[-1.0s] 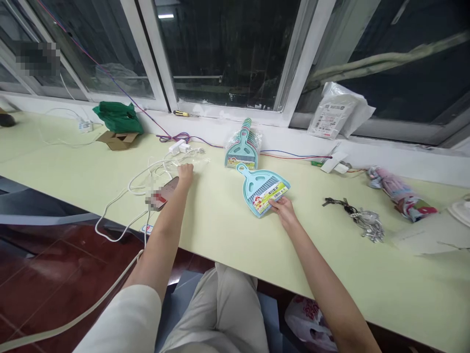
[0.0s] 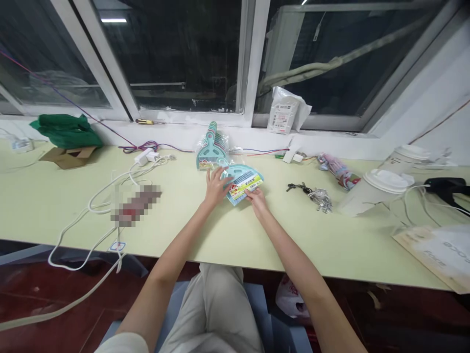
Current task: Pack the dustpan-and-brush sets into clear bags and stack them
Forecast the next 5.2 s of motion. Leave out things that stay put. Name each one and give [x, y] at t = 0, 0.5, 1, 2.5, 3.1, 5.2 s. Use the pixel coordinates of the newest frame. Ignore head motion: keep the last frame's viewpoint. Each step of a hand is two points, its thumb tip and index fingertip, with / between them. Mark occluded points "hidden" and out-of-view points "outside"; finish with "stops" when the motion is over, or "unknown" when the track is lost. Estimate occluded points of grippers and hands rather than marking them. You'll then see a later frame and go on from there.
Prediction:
blue dustpan-and-brush set: [242, 181] [250, 174] [251, 172] [253, 176] [249, 172] [264, 155]
clear plastic bag: [232, 170] [249, 165] [250, 165] [253, 177] [250, 176] [264, 156]
left hand: [233, 183]/[232, 178] [238, 175]/[239, 175] [235, 173]/[240, 173] [247, 191]/[241, 178] [246, 192]/[247, 185] [254, 173]/[256, 165]
right hand: [243, 190]/[248, 186] [252, 184]/[256, 182] [253, 184]/[257, 182] [271, 179]/[267, 181] [253, 185]/[257, 184] [272, 166]/[279, 162]

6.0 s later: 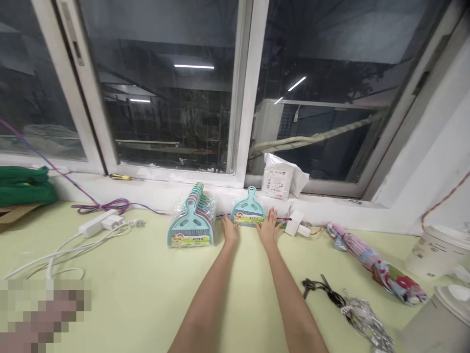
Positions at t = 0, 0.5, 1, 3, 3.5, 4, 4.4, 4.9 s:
light blue dustpan: [190, 227] [190, 227] [190, 227] [245, 297] [221, 307] [215, 342] outside [177, 300]
small blue brush: [190, 228] [190, 228] [190, 228] [240, 301] [218, 311] outside [207, 350] outside
yellow paper label: [189, 240] [189, 240] [189, 240] [247, 295] [239, 318] [326, 308] stops
left hand: [235, 225]/[229, 214] [220, 278]/[224, 260] [135, 298]/[144, 276] unknown
right hand: [257, 219]/[268, 209] [240, 256]/[237, 243] [209, 245]/[213, 244] [254, 305]/[262, 295] [245, 313]/[250, 309] [236, 303]/[234, 304] [216, 308]/[221, 309] [245, 316]/[256, 317]

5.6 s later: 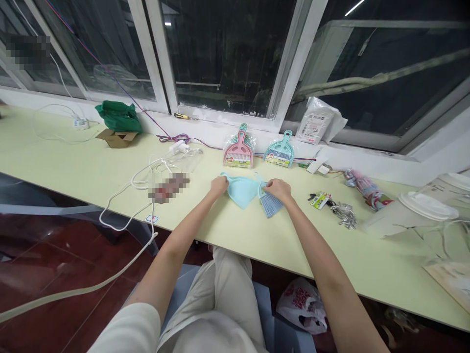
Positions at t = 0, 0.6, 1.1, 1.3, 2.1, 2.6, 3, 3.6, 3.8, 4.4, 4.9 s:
light blue dustpan: [242, 190] [256, 192] [256, 192] [256, 192] [258, 200] [263, 199] [265, 196] [265, 187] [265, 181] [259, 182] [259, 186]
small blue brush: [268, 200] [254, 197] [254, 196] [254, 196] [254, 202] [259, 202] [262, 201] [261, 190] [264, 184] [258, 185] [257, 190]
yellow paper label: [320, 200] [320, 200] [320, 200] [320, 200] [320, 200] [320, 200] [320, 200] [320, 200] [320, 200] [281, 181] [265, 182]
left hand: [227, 182]/[227, 184] [186, 181]/[187, 177] [184, 181]/[186, 177] [184, 184]/[187, 180] [246, 189]/[241, 179] [247, 186]/[245, 177] [245, 184]/[253, 181] [253, 180]/[251, 173] [261, 183]/[258, 178] [251, 178]/[252, 177] [255, 179]/[258, 179]
right hand: [265, 189]/[268, 189] [251, 191]/[252, 189] [250, 190]/[251, 189] [250, 190]/[251, 189] [252, 191]/[254, 191] [259, 190]/[260, 190] [258, 189]/[258, 188] [261, 178]/[262, 178] [287, 177]/[287, 173] [285, 183]/[279, 177] [270, 184]/[262, 181]

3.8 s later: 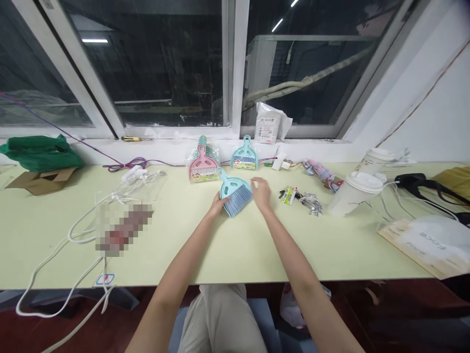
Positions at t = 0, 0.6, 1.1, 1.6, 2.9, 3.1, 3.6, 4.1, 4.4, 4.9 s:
light blue dustpan: [235, 193] [229, 195] [230, 200] [231, 199] [229, 195] [228, 197] [226, 203] [231, 192] [238, 188] [236, 187]
small blue brush: [235, 196] [229, 198] [229, 204] [230, 201] [228, 196] [227, 198] [225, 203] [231, 193] [237, 189] [236, 188]
yellow paper label: [289, 195] [250, 190] [233, 197] [232, 205] [234, 202] [234, 203] [232, 206] [236, 199] [241, 194] [242, 192]
clear plastic bag: [139, 186] [139, 186] [139, 186] [139, 186] [152, 187] [177, 190] [195, 194] [205, 185] [215, 183] [216, 179]
left hand: [231, 196]/[228, 190] [220, 193]/[222, 192] [224, 194]/[228, 192] [228, 204]/[227, 196] [154, 194]/[158, 192] [172, 193]/[177, 188] [197, 198]/[203, 189] [208, 185]/[197, 183] [230, 193]/[227, 189] [226, 190]/[224, 188]
right hand: [255, 183]/[254, 179] [254, 191]/[247, 186] [238, 197]/[230, 196] [240, 208]/[232, 208] [236, 204]/[239, 200] [236, 205]/[238, 200] [235, 208]/[235, 203] [238, 202]/[240, 198] [243, 199]/[251, 192] [243, 198]/[245, 194]

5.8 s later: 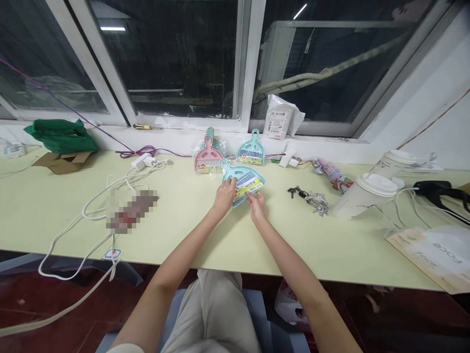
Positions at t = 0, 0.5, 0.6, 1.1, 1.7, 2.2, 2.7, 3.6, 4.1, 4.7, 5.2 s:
light blue dustpan: [243, 181] [244, 182] [244, 182] [241, 181] [235, 186] [236, 188] [249, 178] [248, 177] [233, 182] [236, 190] [242, 192]
small blue brush: [243, 181] [244, 182] [244, 182] [240, 181] [234, 186] [234, 188] [248, 179] [248, 178] [232, 182] [236, 190] [243, 192]
yellow paper label: [248, 186] [252, 185] [252, 184] [256, 182] [252, 182] [251, 180] [252, 187] [251, 185] [235, 186] [238, 194] [243, 198]
clear plastic bag: [229, 172] [234, 172] [235, 173] [235, 177] [229, 183] [231, 186] [250, 183] [249, 182] [235, 186] [236, 191] [242, 192]
left hand: [233, 188]/[238, 184] [240, 192]/[244, 183] [244, 191]/[245, 180] [248, 187]/[251, 186] [248, 178]/[244, 179] [246, 180]/[244, 177] [245, 188]/[245, 185] [240, 189]/[241, 184] [227, 186]/[226, 183] [231, 197]/[233, 195] [237, 201]/[236, 192]
right hand: [246, 192]/[249, 188] [248, 191]/[250, 188] [248, 191]/[249, 188] [248, 191]/[248, 187] [243, 193]/[244, 188] [244, 192]/[245, 189] [253, 188]/[256, 184] [250, 191]/[256, 186] [253, 188]/[253, 190] [252, 193]/[252, 192] [254, 194]/[258, 185]

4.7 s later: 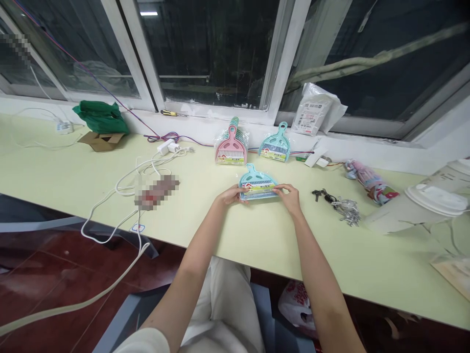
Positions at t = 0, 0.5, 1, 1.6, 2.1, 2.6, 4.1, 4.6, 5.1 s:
light blue dustpan: [256, 184] [263, 186] [269, 180] [272, 168] [274, 148] [275, 144] stops
small blue brush: [256, 184] [263, 186] [269, 180] [272, 170] [274, 150] [275, 146] stops
yellow paper label: [258, 188] [263, 193] [268, 186] [271, 178] [273, 159] [273, 153] stops
clear plastic bag: [257, 185] [263, 186] [269, 180] [272, 168] [274, 148] [275, 144] stops
bagged pink dustpan-and-brush set: [231, 149] [231, 149] [231, 149] [231, 149] [231, 149] [231, 149] [233, 151] [237, 152] [247, 174]
left hand: [251, 190]/[253, 189] [257, 195]/[256, 186] [258, 189]/[260, 186] [258, 176]/[255, 168] [262, 158]/[260, 151] [264, 153]/[260, 148] [221, 156]/[218, 153] [226, 154]/[224, 149] [236, 176]/[238, 174]
right hand: [273, 189]/[274, 188] [275, 190]/[280, 181] [280, 186]/[287, 181] [279, 182]/[290, 169] [278, 160]/[291, 152] [278, 158]/[292, 148] unknown

